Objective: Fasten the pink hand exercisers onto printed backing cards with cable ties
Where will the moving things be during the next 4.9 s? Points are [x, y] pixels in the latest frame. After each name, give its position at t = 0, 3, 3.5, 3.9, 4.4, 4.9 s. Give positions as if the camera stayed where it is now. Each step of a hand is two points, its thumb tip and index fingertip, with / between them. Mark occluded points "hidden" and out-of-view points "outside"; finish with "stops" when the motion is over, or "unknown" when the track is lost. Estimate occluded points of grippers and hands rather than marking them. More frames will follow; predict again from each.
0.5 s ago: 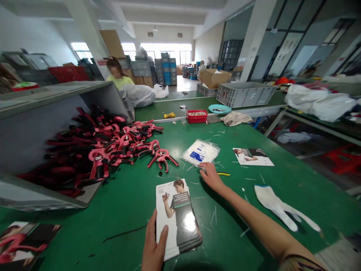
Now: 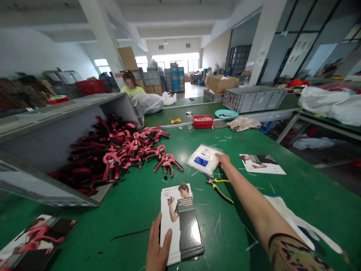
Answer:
plastic bag of white cable ties: [204, 159] hidden hidden [204, 193] [204, 204] [209, 193]
pink utility knife: hidden [212, 126] [213, 126] [210, 147] hidden hidden
right hand: [215, 150]/[215, 150] [209, 131]/[211, 127] [211, 132]/[212, 130] [217, 156]/[212, 153] [206, 175]/[203, 175] [216, 178]/[210, 173]

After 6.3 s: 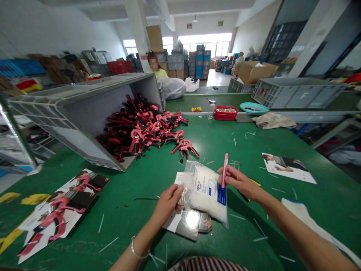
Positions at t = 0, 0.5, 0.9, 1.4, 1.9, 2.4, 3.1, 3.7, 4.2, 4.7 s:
pink utility knife: [225, 170] [201, 191] [191, 196] [203, 158] [227, 156] [239, 165] stops
left hand: [183, 189]/[182, 196] [184, 193]/[182, 195] [183, 191]/[183, 187] [184, 193]/[185, 185] [187, 182]/[183, 182] [191, 177]/[188, 180] [189, 182]/[189, 185] [189, 183]/[188, 185] [195, 188]/[191, 184] [187, 191]/[186, 192]
right hand: [225, 178]/[220, 174] [210, 192]/[200, 188] [202, 193]/[192, 193] [210, 155]/[205, 155] [228, 155]/[225, 153] [197, 194]/[191, 188] [197, 182]/[196, 182] [197, 197]/[196, 190] [202, 198]/[200, 201] [218, 206]/[215, 207]

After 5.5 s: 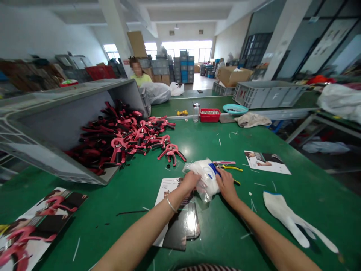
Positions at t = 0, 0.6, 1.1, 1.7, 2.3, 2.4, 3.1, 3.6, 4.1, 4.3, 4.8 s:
plastic bag of white cable ties: [203, 178] [210, 156] [210, 157] [212, 158] [213, 150] [213, 150] [211, 152] stops
bunch of white cable ties: hidden hidden hidden hidden [213, 164] [214, 164] [205, 179] stops
printed backing card: [171, 214] [171, 214] [171, 214] [171, 214] [171, 214] [171, 214] [171, 214] [172, 212] [174, 207] [171, 209] [163, 213]
white cable tie: hidden hidden hidden hidden hidden hidden hidden hidden hidden [205, 166] [185, 182]
left hand: [203, 175]/[202, 173] [215, 170]/[217, 170] [209, 207]/[210, 209] [212, 187]/[219, 185] [212, 173]/[217, 170] [212, 171]/[217, 168] [185, 169]/[192, 170] [156, 215]/[154, 204] [160, 210]/[159, 201] [158, 208]/[158, 203] [152, 210]/[152, 197]
right hand: [217, 175]/[216, 168] [211, 171]/[206, 166] [208, 165]/[206, 161] [216, 168]/[213, 165] [221, 164]/[216, 162] [220, 162]/[215, 162] [210, 183]/[212, 181] [218, 187]/[216, 187] [207, 172]/[207, 173] [208, 166]/[208, 168] [182, 170]/[184, 169]

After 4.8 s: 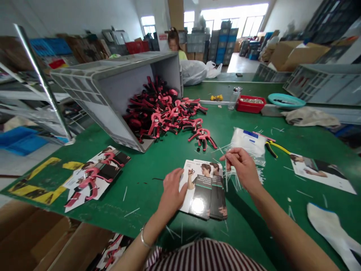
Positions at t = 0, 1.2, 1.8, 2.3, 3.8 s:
printed backing card: [196, 189] [193, 187] [187, 186] [185, 188] [185, 182]
white cable tie: [226, 167] [222, 181] [211, 184] [205, 184] [189, 176]
left hand: [189, 183]/[188, 172] [180, 184]/[178, 178] [188, 185]/[186, 186] [184, 187]/[184, 184] [182, 184]/[187, 179]
right hand: [226, 154]/[226, 154] [223, 177]/[220, 180] [202, 180]/[199, 178] [197, 183]/[192, 182] [193, 183]/[187, 179]

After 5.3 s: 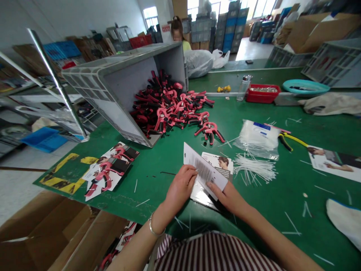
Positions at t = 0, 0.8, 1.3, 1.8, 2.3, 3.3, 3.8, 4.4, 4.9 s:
printed backing card: [204, 172] [201, 172] [194, 176] [203, 179] [205, 179] [212, 193] [214, 196] [214, 185] [213, 191]
white cable tie: [198, 173] [198, 174] [196, 181] hidden hidden hidden hidden hidden hidden
white cable tie: hidden hidden hidden [233, 141] [227, 143] [227, 168] [228, 179] [215, 156] [209, 164]
left hand: [196, 176]/[200, 176] [196, 175]/[196, 179] [190, 184]/[194, 185] [195, 180]/[200, 177] [199, 183]/[198, 178] [202, 180]/[202, 176] [203, 180]/[205, 178] [197, 159]/[199, 161] [189, 187]/[193, 186]
right hand: [209, 185]/[205, 172] [208, 199]/[204, 172] [201, 184]/[199, 185] [206, 180]/[206, 181] [228, 146]/[226, 147] [225, 166]/[221, 163] [214, 176]/[212, 177] [204, 160]/[205, 161] [202, 167]/[202, 169]

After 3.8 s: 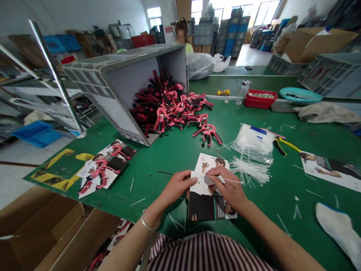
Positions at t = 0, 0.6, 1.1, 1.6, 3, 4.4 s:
printed backing card: [210, 196] [210, 185] [210, 191] [204, 197] [202, 187] [207, 182]
white cable tie: [225, 179] [213, 156] [206, 164] [205, 182] [189, 168] hidden
pink and black hand exerciser: [208, 131] [208, 131] [208, 131] [208, 131] [208, 131] [209, 182]
left hand: [200, 180]/[201, 178] [195, 159]/[197, 161] [186, 186]/[190, 186] [191, 183]/[196, 182] [188, 174]/[187, 173] [197, 172]/[201, 169]
right hand: [211, 177]/[209, 177] [201, 161]/[202, 162] [199, 167]/[199, 169] [200, 173]/[197, 174] [212, 166]/[209, 166] [215, 188]/[215, 185]

